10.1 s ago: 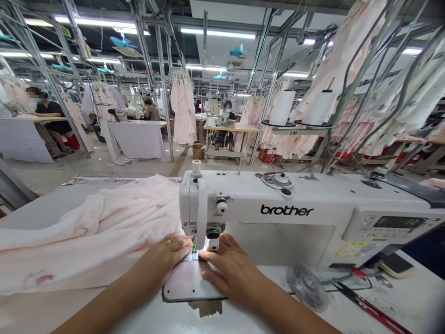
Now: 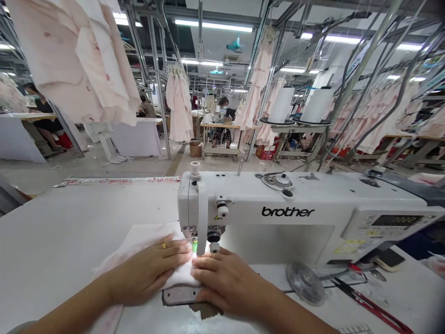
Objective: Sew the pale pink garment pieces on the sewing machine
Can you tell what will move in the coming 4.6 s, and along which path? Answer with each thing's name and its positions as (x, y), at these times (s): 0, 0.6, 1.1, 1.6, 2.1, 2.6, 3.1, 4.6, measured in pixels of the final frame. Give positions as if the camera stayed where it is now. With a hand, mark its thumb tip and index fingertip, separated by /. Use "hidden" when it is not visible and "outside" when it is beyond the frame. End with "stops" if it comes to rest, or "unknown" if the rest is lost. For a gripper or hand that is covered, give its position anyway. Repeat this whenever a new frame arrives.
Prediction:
small pale pink fabric piece: (139, 249) (137, 247) (137, 245) (136, 244) (135, 242) (133, 241) (126, 234) (103, 260)
left hand: (173, 269)/(194, 259) (174, 263)/(194, 257) (177, 264)/(200, 265) (180, 270)/(202, 266) (182, 260)/(201, 256) (176, 251)/(196, 247) (169, 231)/(183, 234) (170, 286)/(198, 271)
right hand: (194, 301)/(196, 283) (200, 290)/(195, 275) (202, 283)/(198, 269) (202, 283)/(195, 272) (200, 284)/(196, 261) (203, 272)/(203, 263) (207, 265)/(205, 265) (201, 283)/(195, 273)

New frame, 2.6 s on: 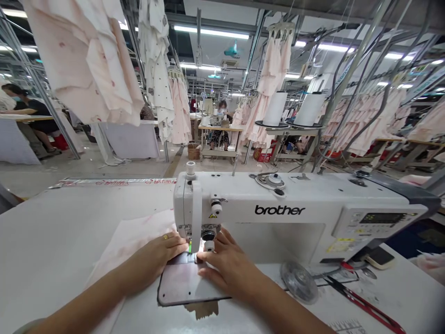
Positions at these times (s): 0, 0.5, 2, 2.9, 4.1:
small pale pink fabric piece: (129, 241) (121, 235) (98, 260) (106, 263) (112, 258)
left hand: (172, 252)/(192, 248) (165, 232)/(179, 235) (165, 287)/(193, 271) (173, 272)/(194, 259) (176, 264)/(196, 265)
right hand: (198, 272)/(198, 263) (203, 265)/(200, 265) (196, 282)/(190, 273) (197, 279)/(194, 266) (197, 280)/(196, 266)

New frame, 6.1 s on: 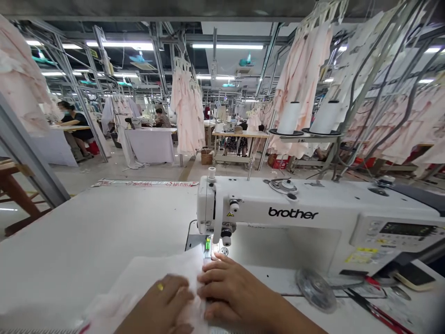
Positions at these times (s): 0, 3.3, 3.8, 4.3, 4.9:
small pale pink fabric piece: (149, 283) outside outside hidden hidden
large pale pink garment: hidden hidden (74, 234) (47, 301) (112, 291)
right hand: (201, 321)/(203, 304) (209, 290)/(195, 284) outside unknown

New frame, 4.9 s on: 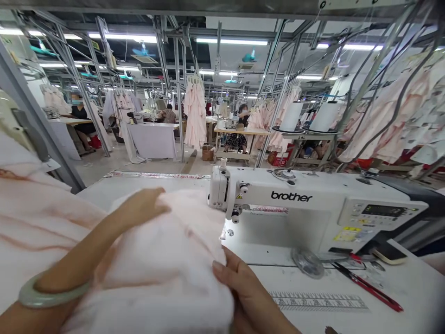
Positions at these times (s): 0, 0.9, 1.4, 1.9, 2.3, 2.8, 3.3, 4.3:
large pale pink garment: (139, 260) (141, 245) (146, 232) (146, 233) (144, 234) (146, 237) (144, 236) (144, 240)
left hand: (163, 208)/(164, 199) (199, 229)/(198, 232) (205, 235)/(205, 237) (208, 239)/(207, 245) (209, 240)/(211, 240) (206, 237)/(207, 240) (208, 226)/(211, 229) (191, 271)/(206, 265)
right hand: (212, 269)/(205, 247) (218, 260)/(216, 258) (218, 263)/(223, 266) (217, 262)/(217, 262) (221, 257)/(220, 257) (221, 258)/(224, 260) (222, 248)/(218, 243) (222, 308)/(221, 296)

